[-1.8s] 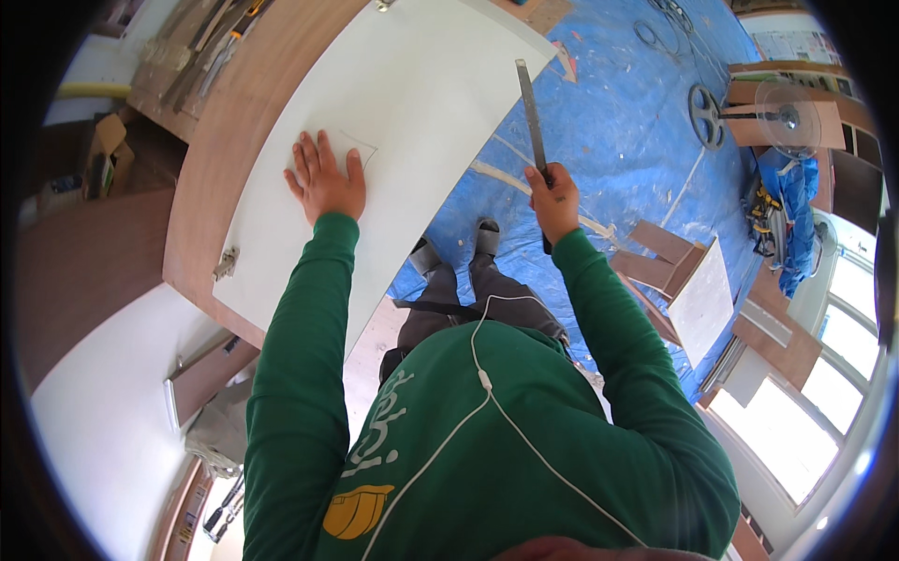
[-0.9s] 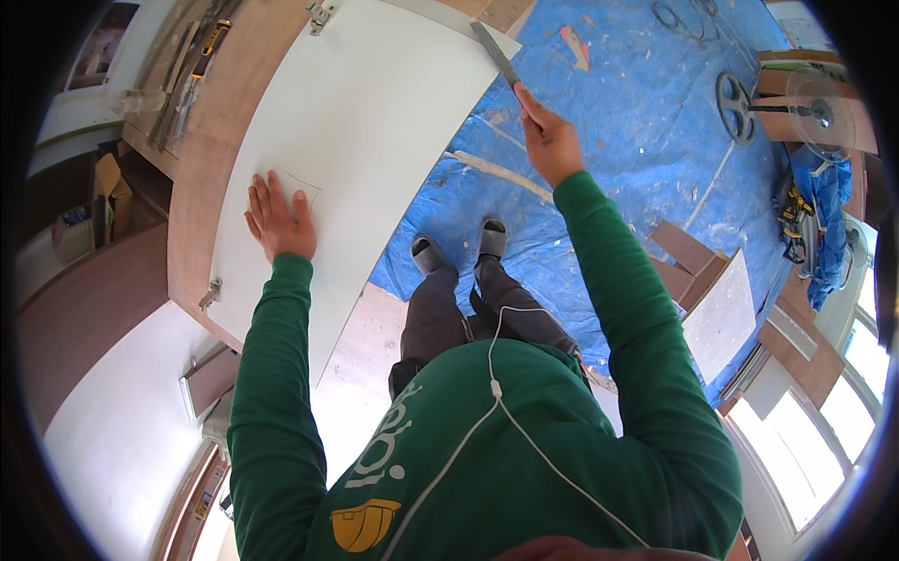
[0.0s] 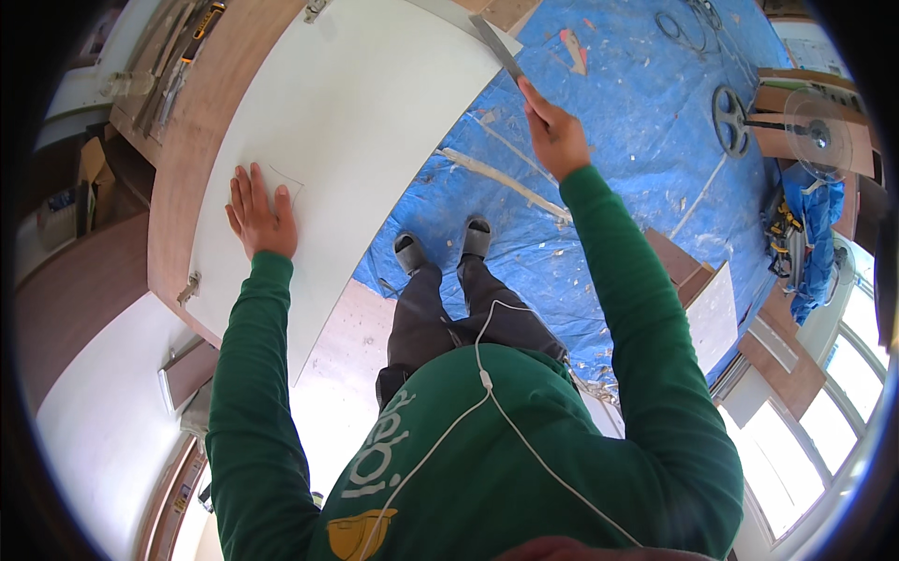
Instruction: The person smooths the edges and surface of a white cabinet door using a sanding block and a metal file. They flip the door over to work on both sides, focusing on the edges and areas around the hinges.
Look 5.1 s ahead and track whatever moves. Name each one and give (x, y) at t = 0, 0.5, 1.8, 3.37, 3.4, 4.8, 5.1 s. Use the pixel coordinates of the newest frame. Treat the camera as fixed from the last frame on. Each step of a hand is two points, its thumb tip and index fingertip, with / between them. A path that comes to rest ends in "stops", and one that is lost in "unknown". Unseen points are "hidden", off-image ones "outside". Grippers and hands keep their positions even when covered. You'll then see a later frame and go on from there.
metal file with black handle: (527, 90) (525, 81) (527, 73) (525, 129) (524, 124) (525, 124) (527, 111)
right hand: (528, 112)/(521, 85) (529, 102)/(520, 73) (525, 88)/(526, 59) (519, 143)/(515, 105) (519, 140)/(516, 102) (523, 133)/(516, 100) (525, 119)/(515, 88)

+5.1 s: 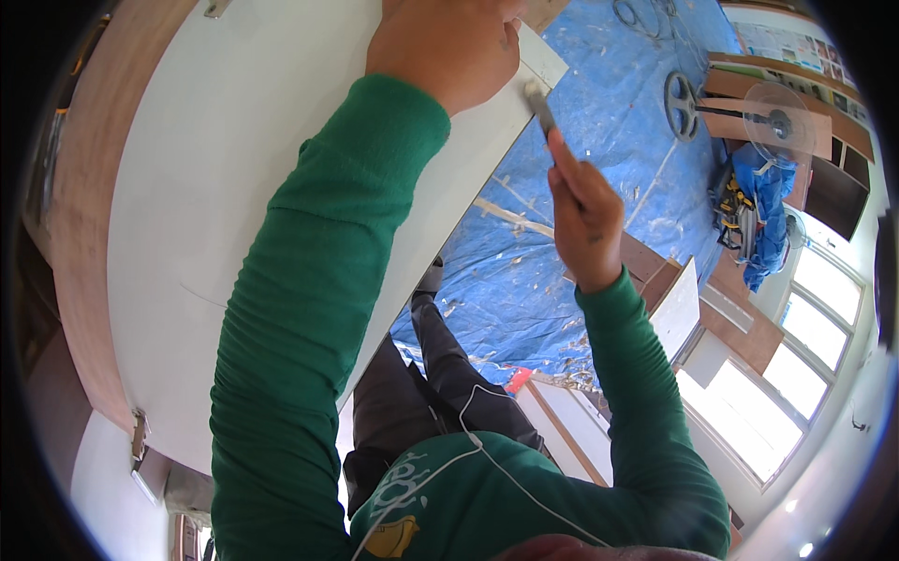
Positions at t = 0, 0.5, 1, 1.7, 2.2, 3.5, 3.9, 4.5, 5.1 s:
metal file with black handle: (563, 161) (565, 146) (570, 129) (572, 134) (572, 135) (587, 153) (577, 153) (570, 148) (554, 152)
left hand: (509, 26)/(510, 8) (511, 17)/(513, 9) (527, 28)/(514, 15) (529, 27)/(513, 14) (529, 26)/(512, 13) (523, 20)/(513, 13) stops
right hand: (554, 168)/(552, 127) (555, 161)/(552, 119) (557, 146)/(553, 104) (559, 146)/(555, 106) (559, 148)/(556, 108) (578, 101)/(570, 104) (551, 94)/(561, 110) (587, 103)/(546, 126) (553, 119)/(535, 146)

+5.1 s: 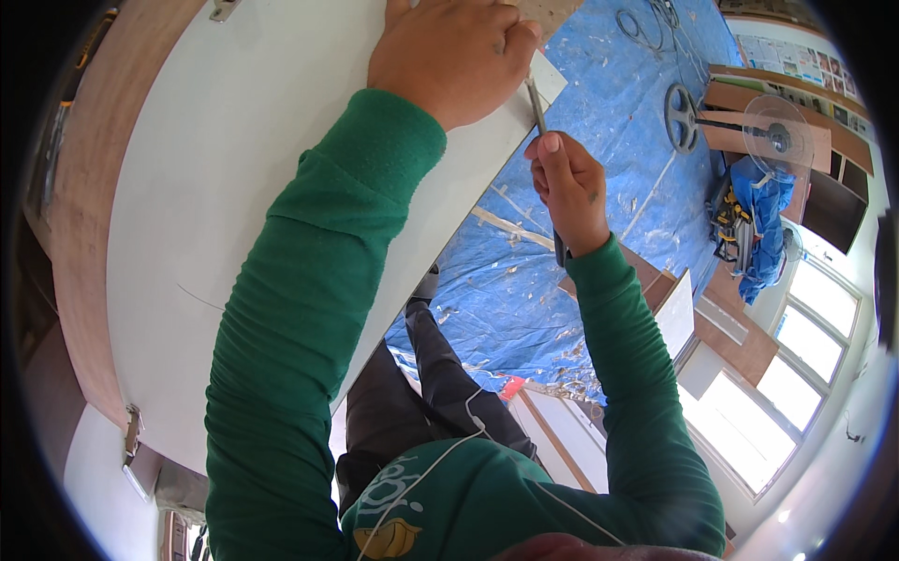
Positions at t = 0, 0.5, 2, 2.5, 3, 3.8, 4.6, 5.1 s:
metal file with black handle: (549, 165) (571, 155) (600, 128) (571, 123) (613, 150) (540, 209) (530, 237) (551, 162)
left hand: (524, 29)/(508, 25) (524, 27)/(505, 24) (527, 27)/(507, 31) (528, 31)/(500, 32) (528, 28)/(508, 27) (526, 24)/(506, 25) (523, 4)/(497, 17) (529, 5)/(500, 20)
right hand: (548, 132)/(530, 159) (551, 105)/(552, 112) (566, 117)/(568, 105) (558, 124)/(560, 106) (593, 112)/(593, 117) (529, 219)/(522, 170) (527, 237)/(519, 193) (536, 190)/(530, 140)

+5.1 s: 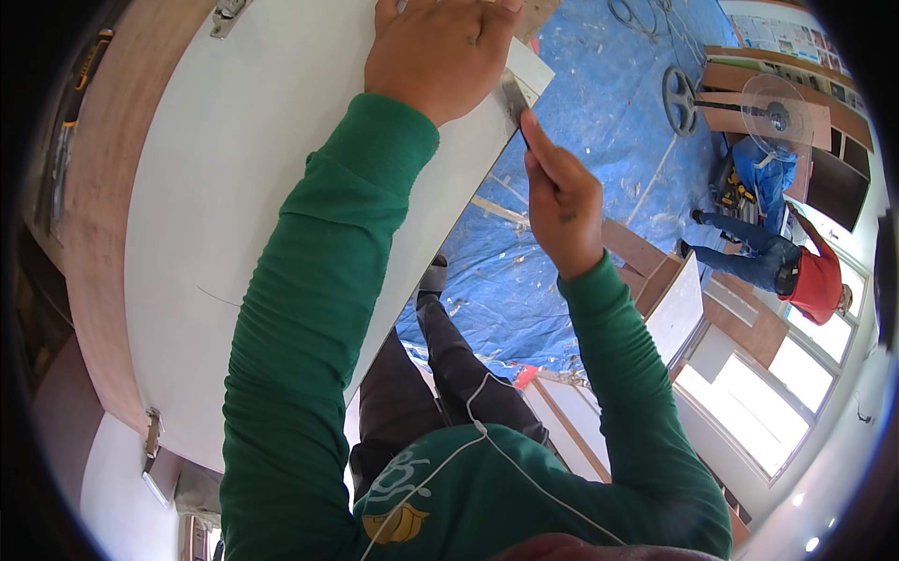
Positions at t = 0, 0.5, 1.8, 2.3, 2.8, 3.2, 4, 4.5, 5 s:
metal file with black handle: (542, 150) (530, 210) (532, 194) (530, 167) (510, 229) (526, 185) (551, 157) (564, 331) (542, 306)
left hand: (508, 3)/(483, 19) (506, 3)/(481, 16) (509, 4)/(483, 16) (509, 3)/(486, 15) (505, 5)/(481, 19) (509, 5)/(487, 18) (503, 0)/(486, 14) (514, 117)/(526, 58) (481, 230)/(505, 184)
right hand: (531, 178)/(521, 130) (522, 207)/(511, 166) (521, 196)/(515, 152) (515, 191)/(507, 144) (508, 225)/(501, 180) (516, 196)/(511, 150) (531, 150)/(533, 106) (555, 279)/(550, 259) (543, 289)/(545, 250)

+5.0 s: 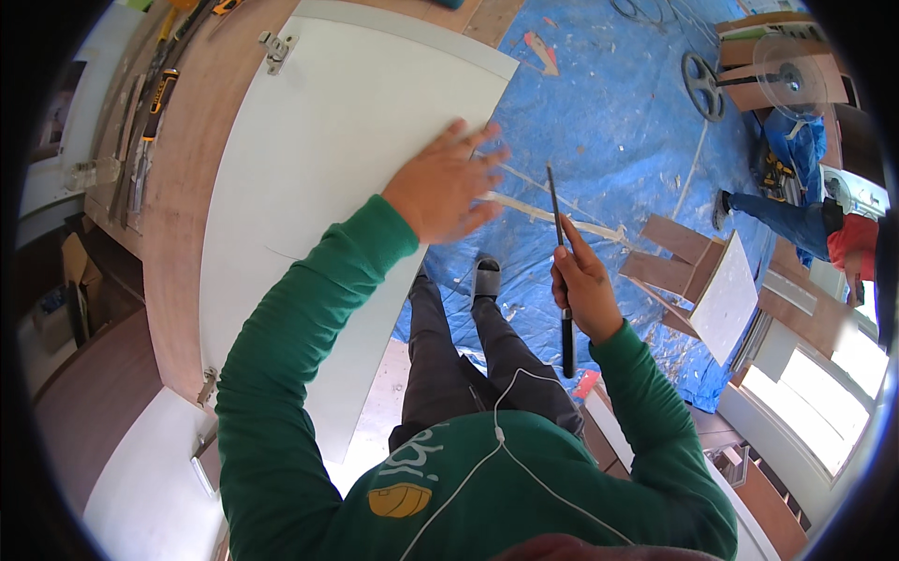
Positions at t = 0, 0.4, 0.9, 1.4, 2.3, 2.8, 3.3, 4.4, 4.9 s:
metal file with black handle: (563, 269) (522, 246) (499, 256) (502, 233) (499, 193) (501, 218) (512, 163) (511, 208) (528, 150)
left hand: (489, 194)/(504, 157) (401, 101)/(396, 72) (379, 96)/(385, 66) (389, 98)/(394, 69) (379, 98)/(391, 71) (380, 100)/(391, 71) (387, 96)/(394, 72) stops
right hand: (559, 251)/(561, 220) (519, 264)/(509, 224) (501, 262)/(480, 230) (501, 244)/(482, 210) (498, 218)/(481, 182) (501, 222)/(487, 186) (502, 181)/(491, 143) (512, 201)/(498, 167) (514, 166)/(507, 129)

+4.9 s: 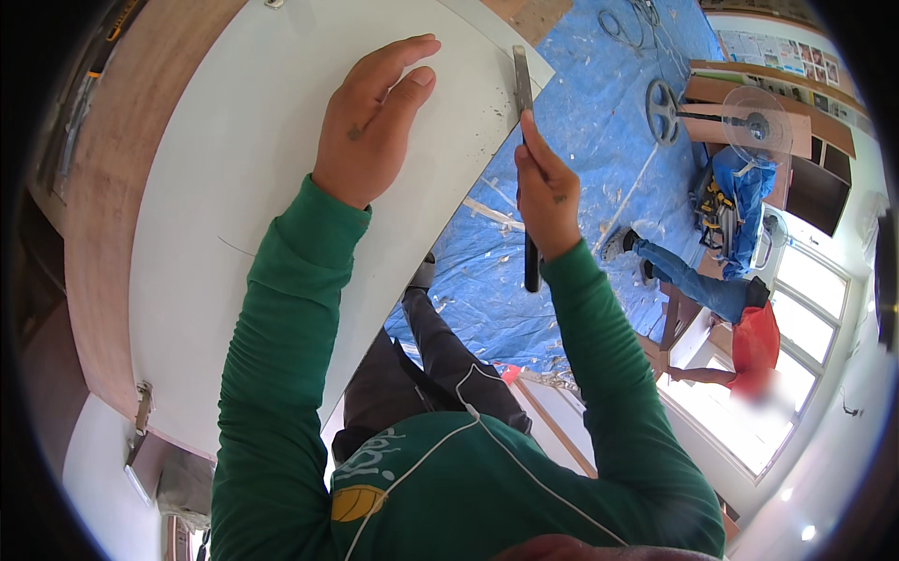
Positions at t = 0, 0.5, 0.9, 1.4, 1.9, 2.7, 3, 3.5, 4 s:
metal file with black handle: (531, 163) (503, 212) (500, 200) (516, 151) (540, 283) (537, 273) (477, 260) (492, 201) (515, 149)
left hand: (422, 75)/(433, 47) (412, 76)/(426, 49) (410, 74)/(425, 46) (391, 64)/(413, 35) (442, 155)/(430, 80) (454, 286)/(491, 236) (344, 138)/(338, 72) (347, 137)/(338, 74) unknown
right hand: (513, 175)/(514, 136) (504, 207)/(499, 169) (502, 206)/(496, 166) (503, 182)/(501, 140) (527, 284)/(534, 250) (527, 279)/(538, 240) (478, 276)/(478, 229) (487, 219)/(489, 169) (504, 176)/(508, 127)

